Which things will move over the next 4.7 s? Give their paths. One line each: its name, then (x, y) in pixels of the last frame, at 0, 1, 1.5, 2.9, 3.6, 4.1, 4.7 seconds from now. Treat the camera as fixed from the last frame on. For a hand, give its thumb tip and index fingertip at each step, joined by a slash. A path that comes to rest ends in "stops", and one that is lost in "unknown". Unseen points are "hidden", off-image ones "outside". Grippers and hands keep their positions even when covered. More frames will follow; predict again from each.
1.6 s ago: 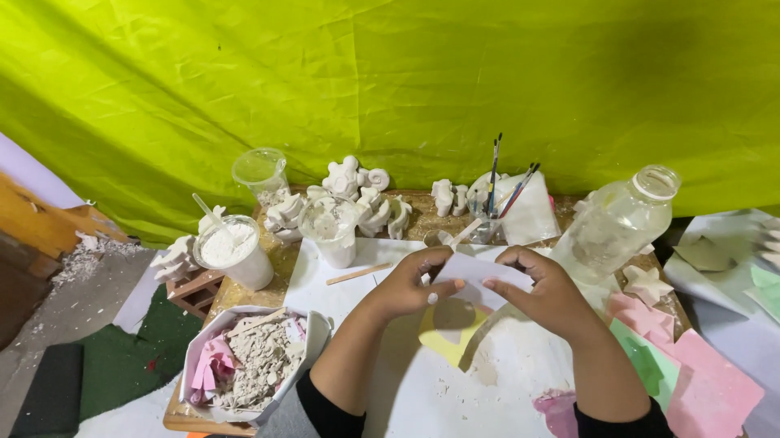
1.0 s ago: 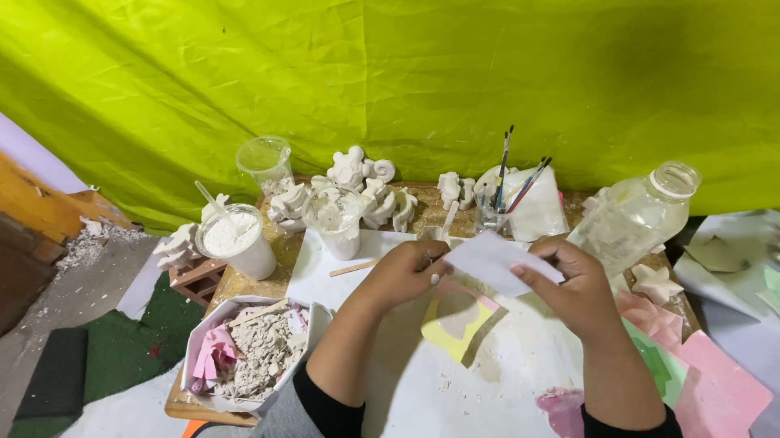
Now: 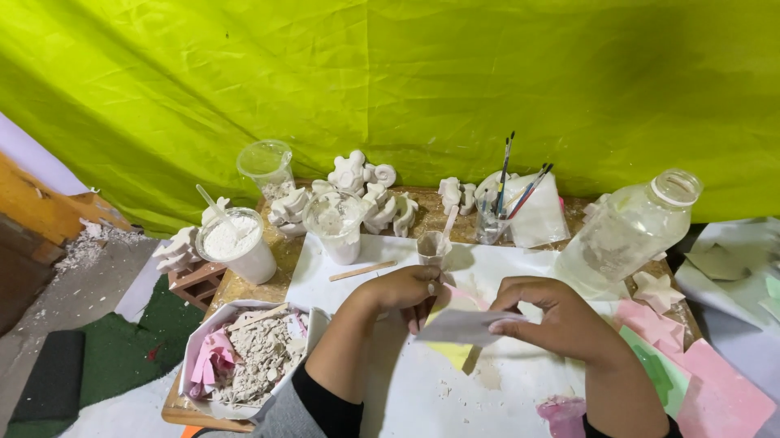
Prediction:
folded white paper: (466, 326) (473, 322) (479, 352) (478, 342) (491, 277) (491, 274) (476, 334)
right hand: (491, 327)/(492, 323) (501, 320)/(509, 312) (496, 331)/(507, 322) (498, 322)/(505, 314) (519, 283)/(529, 276) (517, 281)/(526, 274) (501, 330)/(513, 325)

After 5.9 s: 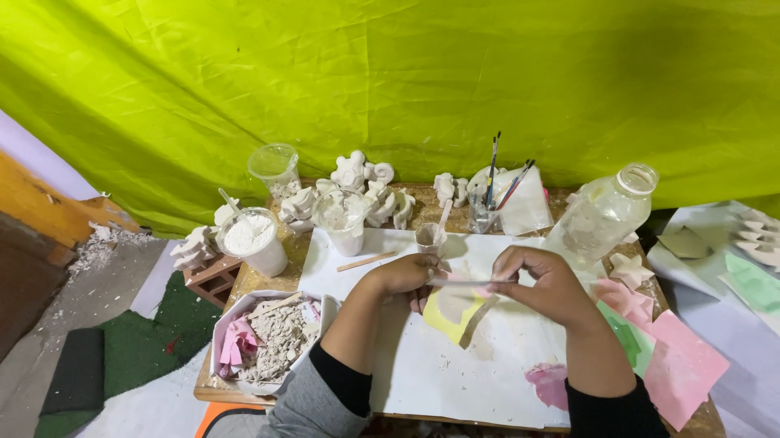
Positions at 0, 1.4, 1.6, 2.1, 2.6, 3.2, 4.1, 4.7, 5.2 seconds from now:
folded white paper: (467, 283) (517, 274) (510, 267) (511, 286) (462, 331) (488, 312) (517, 291) (506, 300) (481, 339)
left hand: (437, 274)/(440, 284) (430, 321)/(437, 280) stops
right hand: (491, 288)/(503, 284) (531, 297)/(546, 294) (529, 297)/(544, 293) (525, 326)/(543, 326) (497, 349)/(510, 351) (514, 339)/(528, 341) (526, 330)/(543, 334) (521, 335)/(541, 340) (516, 346)/(531, 344)

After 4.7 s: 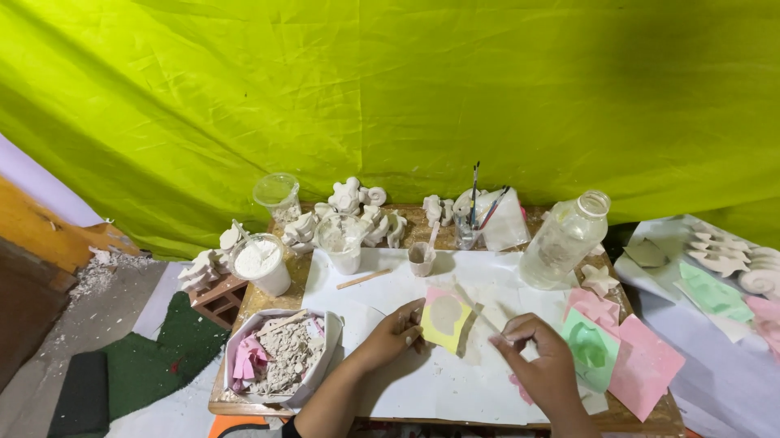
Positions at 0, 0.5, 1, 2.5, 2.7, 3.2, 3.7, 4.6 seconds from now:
folded white paper: (480, 314) (460, 349) (458, 360) (481, 320) (460, 327) (469, 333) (463, 322) (456, 334)
right hand: (494, 344)/(510, 347) (490, 354)/(502, 351) (481, 376)/(501, 369) (488, 342)/(501, 342) (490, 336)/(500, 338) (480, 354)/(494, 353) (494, 334)/(505, 334) (489, 332)/(503, 339)

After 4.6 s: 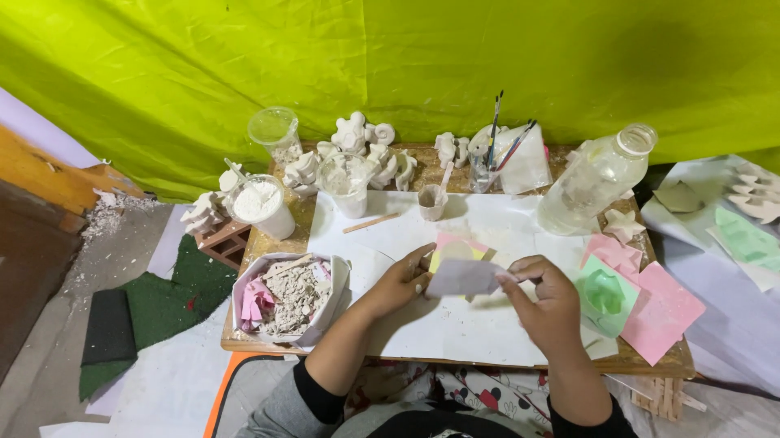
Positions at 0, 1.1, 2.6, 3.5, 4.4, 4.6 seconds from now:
folded white paper: (466, 279) (487, 259) (483, 255) (461, 274) (454, 294) (496, 249)
left hand: (425, 277)/(431, 247) (428, 281)/(438, 248) (427, 283)/(434, 250) (414, 289)/(433, 250) (423, 284)/(434, 251) (428, 284)/(437, 251)
right hand: (501, 277)/(516, 284) (502, 285)/(518, 287) (495, 280)/(510, 282) (497, 288)/(512, 287) (482, 304)/(497, 303) (510, 285)/(524, 286)

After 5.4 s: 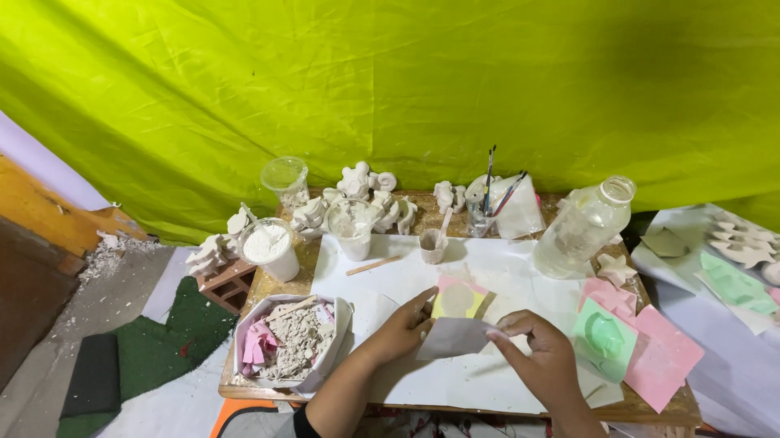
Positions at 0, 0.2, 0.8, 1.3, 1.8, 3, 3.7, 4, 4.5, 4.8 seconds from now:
folded white paper: (457, 337) (490, 301) (480, 300) (454, 343) (487, 299) (464, 325) (484, 305) (489, 299) (453, 339) (445, 339)
right hand: (494, 339)/(506, 343) (505, 330)/(518, 330) (506, 328)/(519, 327) (493, 357)/(507, 358) (507, 327)/(520, 327) (498, 339)/(510, 334) (505, 332)/(518, 330) (506, 327)/(518, 326) (489, 345)/(499, 344) (483, 349)/(494, 346)

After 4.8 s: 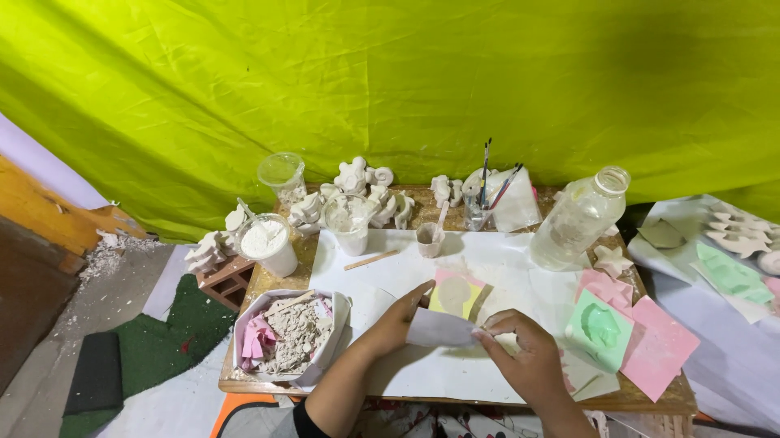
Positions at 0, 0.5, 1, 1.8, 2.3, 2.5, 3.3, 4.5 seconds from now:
folded white paper: (442, 330) (484, 294) (466, 306) (462, 310) (473, 300) (448, 336) (489, 289) (460, 324)
right hand: (480, 339)/(491, 337) (500, 321)/(512, 322) (498, 320)/(508, 321) (486, 336)/(499, 335) (502, 319)/(515, 320) (487, 336)/(500, 337) (508, 316)/(519, 316) (496, 330)/(509, 330)

